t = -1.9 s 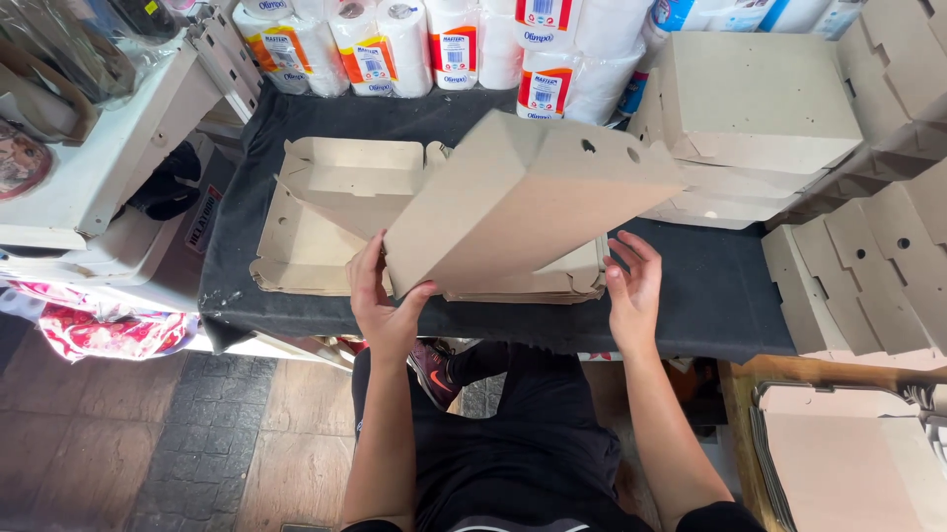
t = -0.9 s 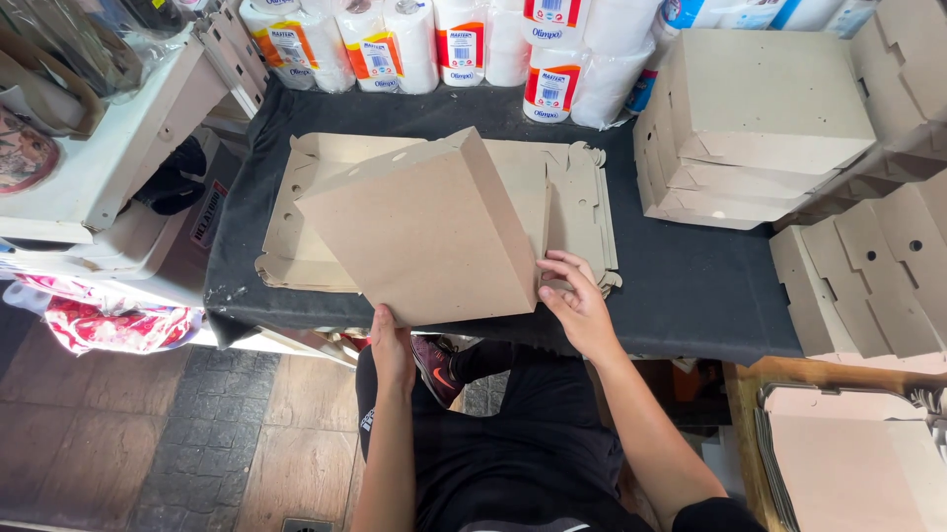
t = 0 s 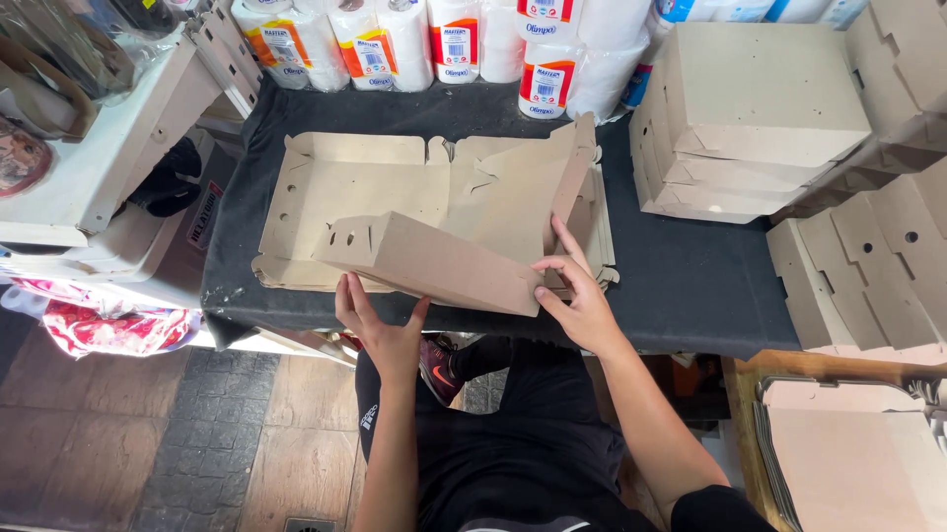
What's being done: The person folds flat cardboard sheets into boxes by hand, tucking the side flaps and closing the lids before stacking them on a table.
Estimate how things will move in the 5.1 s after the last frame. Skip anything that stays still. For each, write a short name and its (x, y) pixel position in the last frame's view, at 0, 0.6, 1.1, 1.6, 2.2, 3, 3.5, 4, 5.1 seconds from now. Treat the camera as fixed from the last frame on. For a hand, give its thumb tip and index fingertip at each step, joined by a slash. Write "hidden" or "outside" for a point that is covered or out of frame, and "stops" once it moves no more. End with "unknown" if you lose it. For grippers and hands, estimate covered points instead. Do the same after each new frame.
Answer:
left hand: (430, 298)/(348, 275) (418, 329)/(359, 272) (403, 333)/(333, 283) (396, 328)/(323, 289) (390, 318)/(316, 281) (387, 312)/(317, 276) (403, 324)/(334, 281) (405, 325)/(339, 282) (422, 325)/(361, 275)
right hand: (536, 288)/(531, 267) (532, 284)/(520, 267) (540, 265)/(539, 270) (542, 263)/(539, 268) (541, 262)/(536, 266) (535, 267)/(541, 269) (514, 267)/(525, 258) (519, 265)/(521, 255) (520, 274)/(513, 273)

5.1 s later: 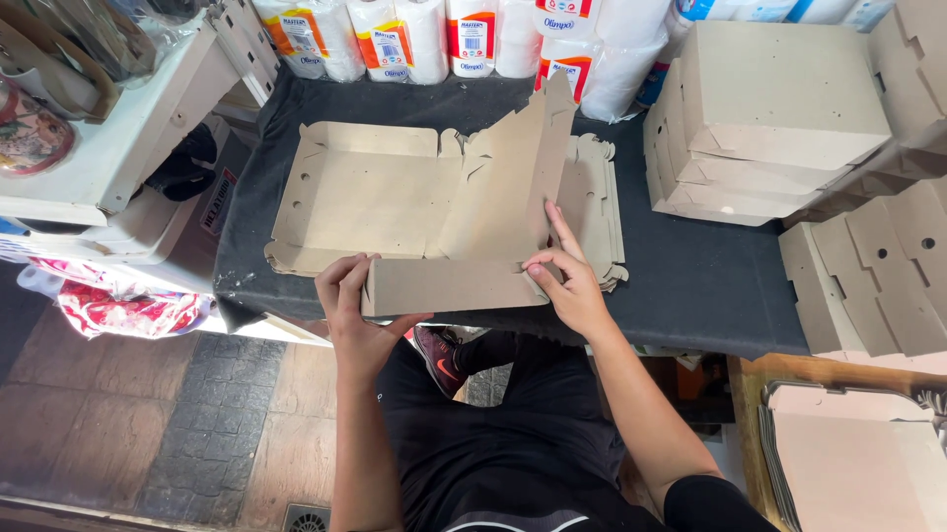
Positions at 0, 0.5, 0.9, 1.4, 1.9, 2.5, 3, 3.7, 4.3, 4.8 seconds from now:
brown cardboard box: (485, 236) (486, 262) (493, 282) (504, 278) (517, 223) (518, 212) (511, 239) (498, 248) stops
left hand: (431, 311)/(372, 260) (437, 327)/(406, 289) (451, 370)/(450, 336) (423, 354)/(449, 342) (438, 313)/(461, 312) (519, 350)/(533, 315) (581, 294)/(568, 245) (575, 265)/(560, 242) (571, 262)/(569, 261) (568, 260)/(571, 252)
right hand: (529, 264)/(522, 263) (591, 221)/(604, 201) (638, 179)/(663, 162) (675, 168)/(677, 139) (705, 140)/(693, 109) (645, 176)/(642, 145) (601, 215)/(609, 176) (566, 259)/(581, 201) (576, 263)/(576, 217) (576, 257)/(573, 215)

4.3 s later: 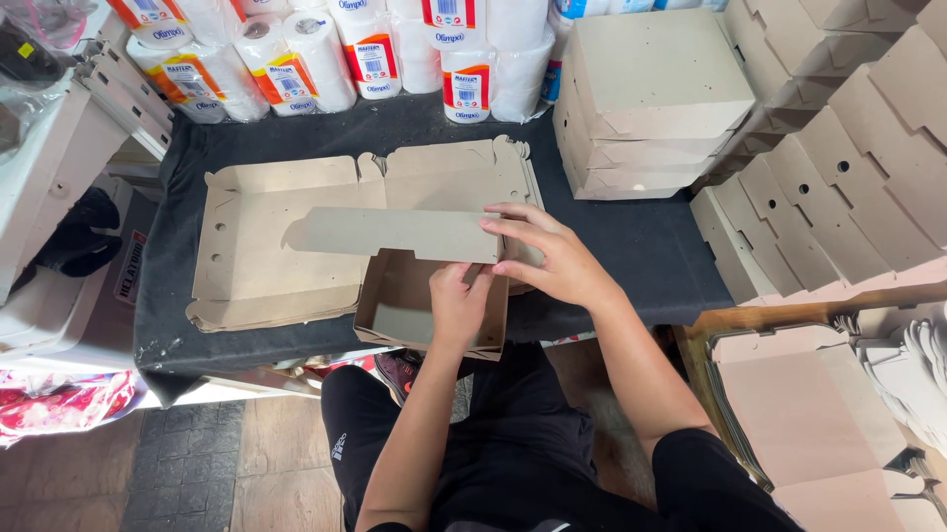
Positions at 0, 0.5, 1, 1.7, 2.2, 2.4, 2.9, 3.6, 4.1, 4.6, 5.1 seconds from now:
brown cardboard box: (422, 269) (418, 268) (419, 257) (436, 258) (455, 263) (457, 262) (454, 262) (450, 261) (475, 275) (498, 288) (502, 292)
left hand: (495, 264)/(494, 264) (493, 263)/(494, 254) (471, 261)/(468, 243) (343, 226)/(329, 201) (359, 227)/(348, 207) (360, 227)/(347, 208) (360, 230)/(342, 204) (373, 240)/(354, 197) (401, 240)/(396, 193) (482, 272)/(454, 202) (485, 276)/(466, 216)
right hand: (492, 266)/(482, 222) (492, 260)/(480, 221) (506, 243)/(498, 198) (532, 219)/(526, 177) (540, 209)/(538, 168) (540, 207)/(537, 167) (539, 209)/(534, 168) (547, 207)/(534, 167) (506, 247)/(529, 165) (491, 256)/(490, 187) (507, 261)/(503, 190)

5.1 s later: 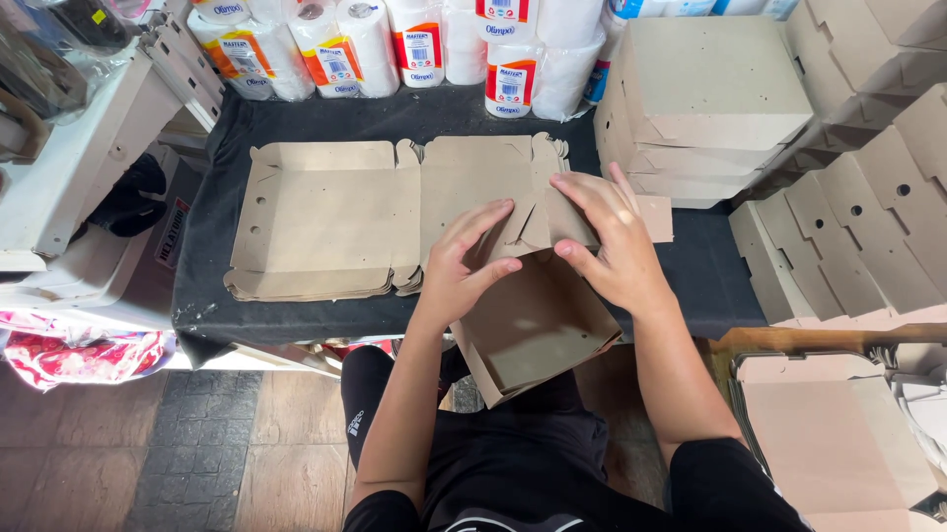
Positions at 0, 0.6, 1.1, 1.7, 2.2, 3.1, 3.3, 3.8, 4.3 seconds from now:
brown cardboard box: (540, 284) (542, 286) (540, 285) (535, 276) (536, 265) (525, 250) (523, 242) (511, 226) (495, 227)
left hand: (523, 266)/(510, 205) (530, 263)/(516, 204) (522, 269)/(509, 206) (417, 267)/(427, 233) (465, 303)/(452, 249) (468, 256)/(428, 230) (453, 251)/(415, 230) (429, 259)/(393, 235) (437, 281)/(415, 253)
right hand: (550, 252)/(551, 182) (534, 255)/(551, 181) (536, 257)/(550, 182) (565, 242)/(581, 170) (590, 232)/(605, 164) (577, 285)/(594, 207) (595, 276)/(617, 207) (596, 269)/(618, 193) (592, 242)/(594, 182)

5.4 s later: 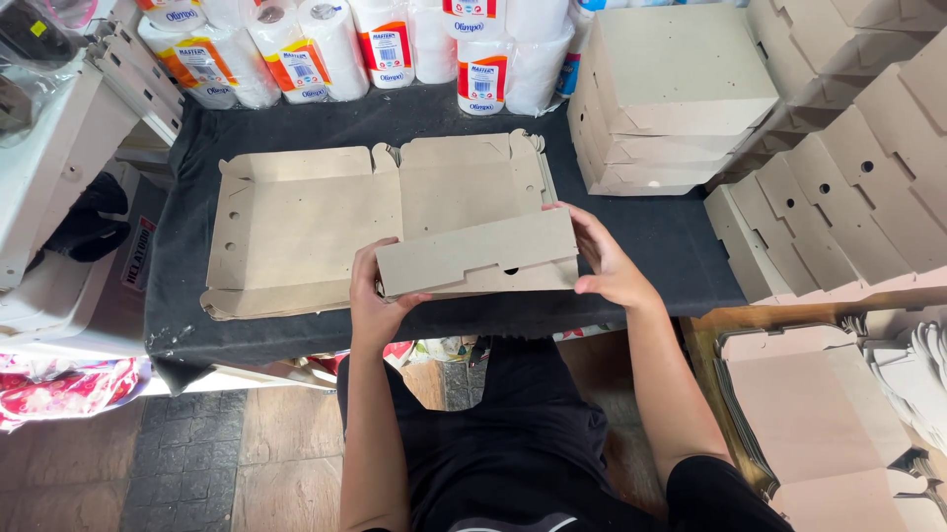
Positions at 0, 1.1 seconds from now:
brown cardboard box: (476, 254) (506, 243)
left hand: (436, 299)/(393, 242) (446, 297)/(428, 273)
right hand: (576, 293)/(557, 205) (620, 248)/(591, 226)

